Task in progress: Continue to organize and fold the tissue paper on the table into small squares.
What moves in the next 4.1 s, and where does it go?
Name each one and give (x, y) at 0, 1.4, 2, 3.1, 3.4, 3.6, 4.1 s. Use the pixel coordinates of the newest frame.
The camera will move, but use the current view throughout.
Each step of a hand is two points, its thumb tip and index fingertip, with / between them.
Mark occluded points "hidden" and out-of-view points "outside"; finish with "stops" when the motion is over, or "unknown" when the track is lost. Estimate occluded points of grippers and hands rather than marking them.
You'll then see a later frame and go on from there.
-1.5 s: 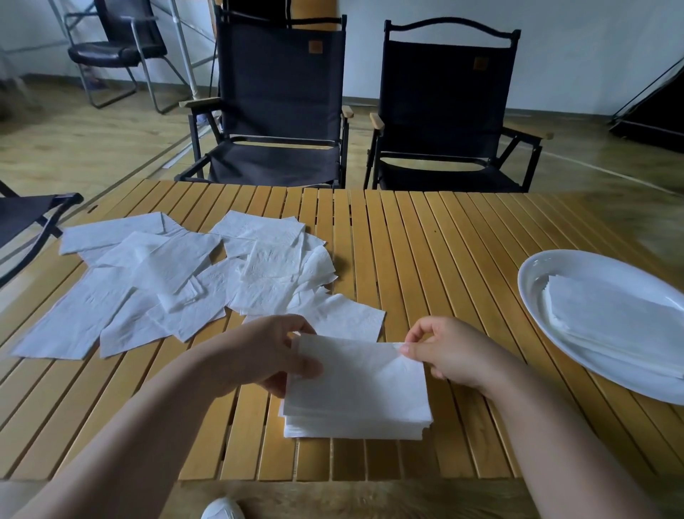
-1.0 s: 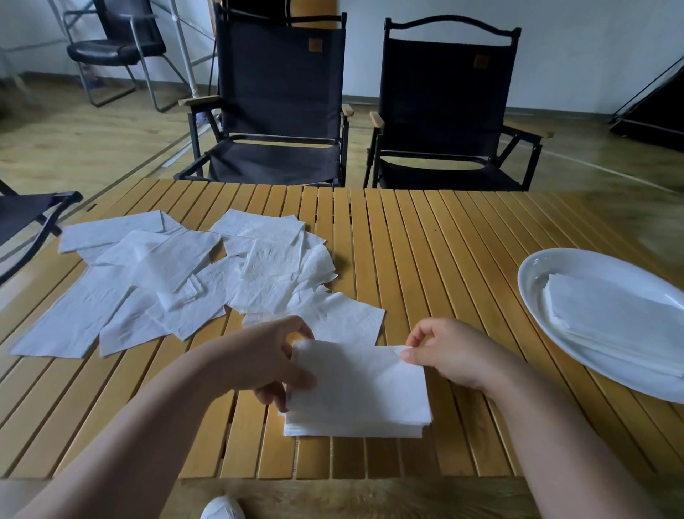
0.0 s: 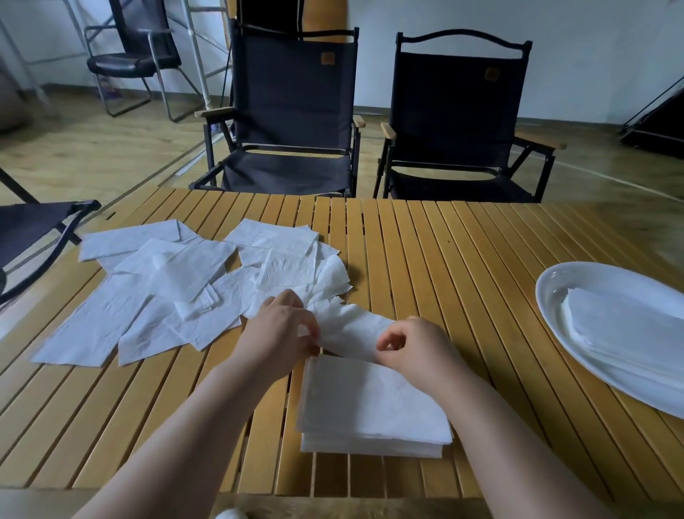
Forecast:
white tissue sheet: (351, 331) (362, 307) (380, 380) (366, 402) stops
white tissue sheet: hidden hidden (319, 303) (290, 330) (293, 326) (286, 319) (328, 318)
left hand: (319, 335)/(323, 333) (317, 287)/(321, 282) (331, 335)/(326, 340) (286, 337)/(277, 337) (289, 329)/(282, 328) (304, 348)/(299, 311) (310, 300)/(322, 313)
right hand: (374, 347)/(375, 345) (400, 301)/(408, 326) (420, 356)/(433, 375) (315, 334)/(300, 322) (307, 316)/(310, 316) (311, 308)/(314, 311) (344, 288)/(349, 309)

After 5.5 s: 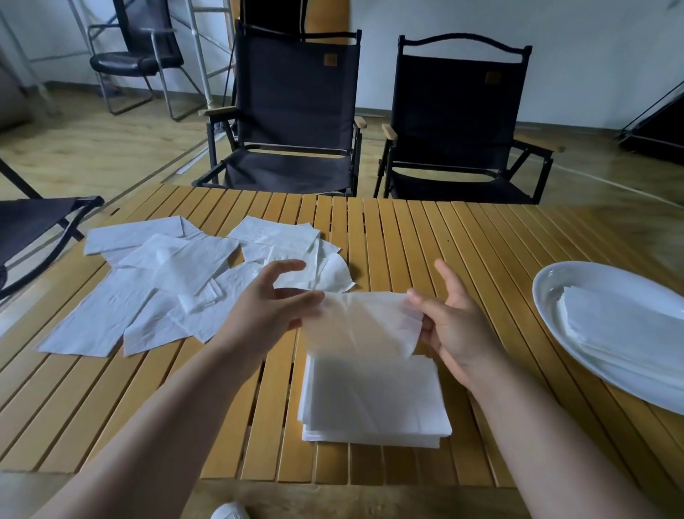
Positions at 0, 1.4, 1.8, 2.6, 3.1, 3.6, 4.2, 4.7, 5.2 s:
white tissue sheet: (361, 324) (373, 337) (382, 393) (352, 394) stops
white tissue sheet: hidden hidden (279, 300) (279, 300) (283, 301) (296, 308) (317, 308) (352, 300) (367, 338)
left hand: (322, 290)/(311, 264) (322, 295)/(329, 300) (333, 352)/(336, 350) (266, 317)/(263, 297) (269, 309)/(272, 307) (283, 313)/(287, 305) (308, 298)/(308, 296) (311, 301)/(313, 296) (330, 303)/(330, 312)
right hand: (404, 290)/(437, 255) (413, 313)/(410, 301) (412, 369)/(415, 362) (320, 316)/(327, 292) (298, 307)/(298, 303) (308, 320)/(309, 299) (324, 303)/(324, 293) (374, 287)/(371, 283) (407, 315)/(405, 321)

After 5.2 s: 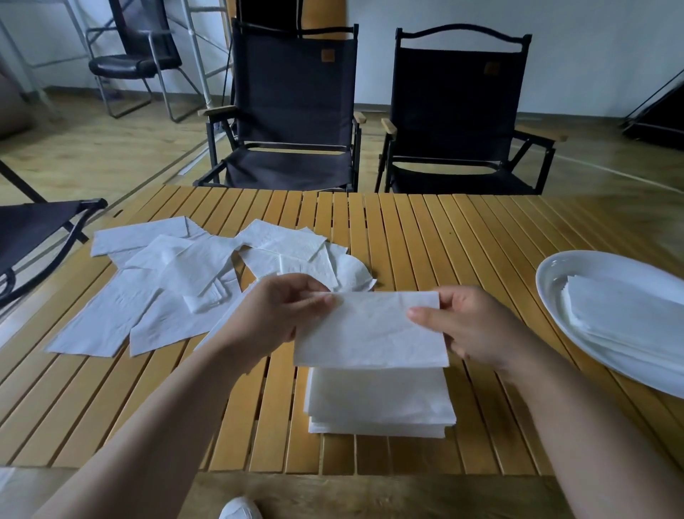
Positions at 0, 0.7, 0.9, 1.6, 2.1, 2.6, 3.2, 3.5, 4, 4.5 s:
white tissue sheet: (370, 330) (379, 384) (380, 384) (363, 391) (363, 391) (363, 391) (363, 391) hidden hidden hidden
white tissue sheet: (227, 323) (227, 323) (227, 323) (254, 313) (254, 310) (299, 302) (366, 338) (379, 381) (380, 390) (380, 390)
white tissue sheet: (172, 322) (172, 322) (172, 322) (172, 322) (172, 322) (172, 322) (172, 322) (172, 322) (172, 322) (190, 319)
loose bunch of white tissues: (136, 272) (136, 272) (136, 272) (136, 272) (136, 272) (136, 272) (136, 272) (136, 272) (136, 272) (128, 257)
loose bunch of white tissues: (302, 260) (302, 260) (302, 260) (302, 260) (302, 260) (302, 260) (302, 260) (302, 260) (302, 260) (292, 274)
left hand: (332, 296)/(333, 305) (342, 350)/(325, 355) (342, 357)/(316, 357) (265, 343)/(253, 328) (254, 325)/(254, 326) (293, 304)/(287, 270) (327, 318)/(324, 331) (343, 353)/(322, 370) (308, 311)/(286, 305) (201, 302)/(177, 241)
right hand: (410, 307)/(408, 313) (416, 366)/(430, 378) (413, 373)/(444, 377) (308, 326)/(306, 311) (289, 314)/(284, 310) (341, 291)/(340, 287) (392, 307)/(401, 314) (404, 352)/(416, 356) (344, 311)/(361, 262) (233, 298)/(260, 237)

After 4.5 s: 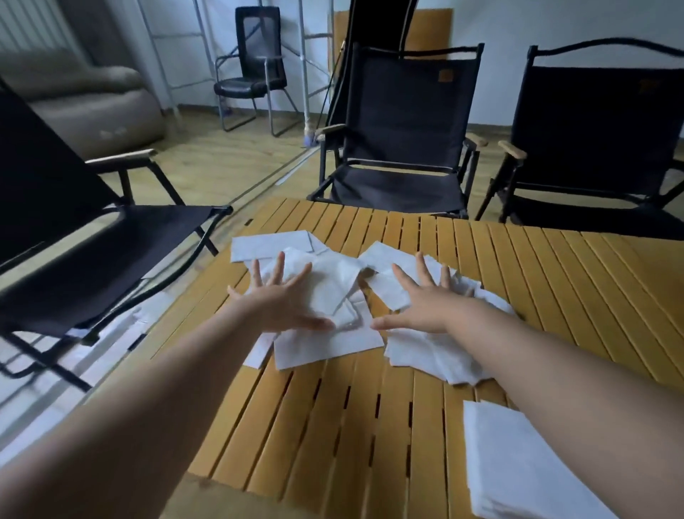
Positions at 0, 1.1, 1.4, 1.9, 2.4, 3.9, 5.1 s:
white tissue sheet: (330, 281) (490, 294) (499, 298) (512, 309) (531, 337) (600, 489) (605, 493)
white tissue sheet: (324, 342) (456, 356) (471, 366) (486, 372) (486, 372) (486, 372) (523, 360)
narrow folded white tissue: (344, 314) (490, 342) (501, 347) hidden hidden (510, 323) (510, 323)
loose bunch of white tissues: (278, 273) (477, 284) (504, 295) (565, 326) stops
loose bunch of white tissues: (436, 311) (632, 353) (648, 362) (677, 368) outside stops
left hand: (340, 328)/(314, 259) (489, 345)/(467, 279) (500, 347)/(478, 284) (492, 313)/(495, 317) (500, 298)/(487, 316) (511, 439)/(489, 442) (483, 347)/(490, 350)
right hand: (369, 328)/(392, 264) (522, 340)/(532, 295) (523, 340)/(539, 293) (544, 327)/(548, 285) (557, 350)/(548, 336) (625, 473)/(636, 485) (550, 374)/(551, 363)

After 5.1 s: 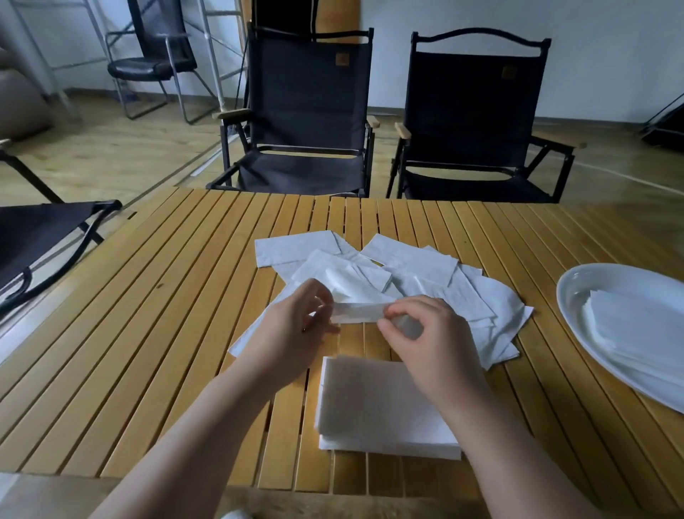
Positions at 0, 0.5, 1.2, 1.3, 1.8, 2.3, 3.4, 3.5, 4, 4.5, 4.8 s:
white tissue sheet: (357, 311) (364, 306) (379, 304) (377, 304) (378, 331) (381, 333) (400, 401) (398, 402) (393, 410) (388, 423) (388, 423)
narrow folded white tissue: (348, 282) (348, 282) (348, 282) (348, 282) (348, 282) (348, 282) (348, 282) (348, 282) (348, 282) (348, 282) (358, 304)
left hand: (327, 306)/(332, 307) (335, 296)/(340, 296) (326, 280)/(331, 290) (327, 280)/(328, 282) (338, 294)/(335, 271) (335, 303)/(343, 300) (355, 359)/(351, 359) (354, 362)/(346, 360) (350, 372)/(343, 362) (353, 341)/(351, 319) (368, 340)/(371, 335)
right hand: (381, 321)/(383, 311) (405, 308)/(408, 298) (420, 287)/(420, 279) (417, 291)/(417, 284) (416, 301)/(420, 277) (416, 312)/(417, 304) (428, 360)/(443, 365) (428, 365)/(441, 369) (428, 385)/(445, 376) (404, 333)/(411, 322) (389, 346)/(383, 335)

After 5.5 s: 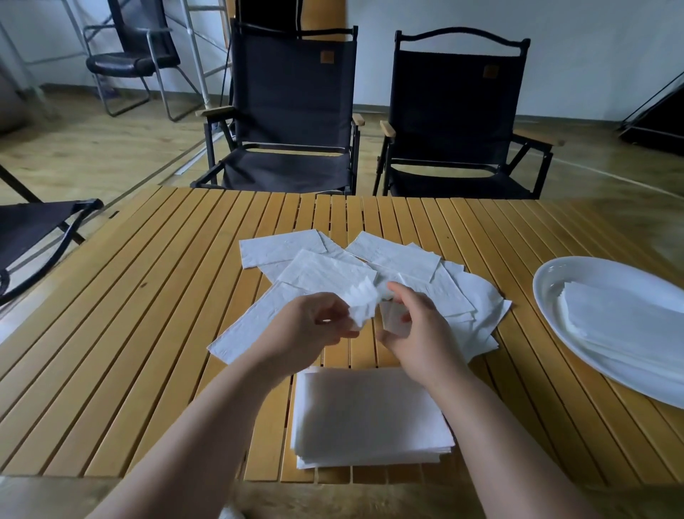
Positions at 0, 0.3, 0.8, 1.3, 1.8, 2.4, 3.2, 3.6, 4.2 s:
narrow folded white tissue: (363, 300) (358, 312) (359, 318) (358, 328) (361, 318) (360, 311) (359, 300) (356, 302) (363, 302)
left hand: (349, 322)/(350, 325) (322, 314)/(326, 314) (317, 313)/(314, 303) (332, 311)/(334, 292) (322, 298)/(321, 300) (310, 287)/(313, 283) (303, 279)/(309, 274) (302, 277)/(308, 272) (305, 281)/(307, 279)
right hand: (377, 329)/(386, 281) (383, 322)/(386, 319) (390, 307)/(390, 304) (382, 311)/(385, 313) (394, 300)/(396, 282) (402, 293)/(399, 284) (412, 284)/(410, 275) (407, 290)/(409, 280) (415, 285)/(420, 285)

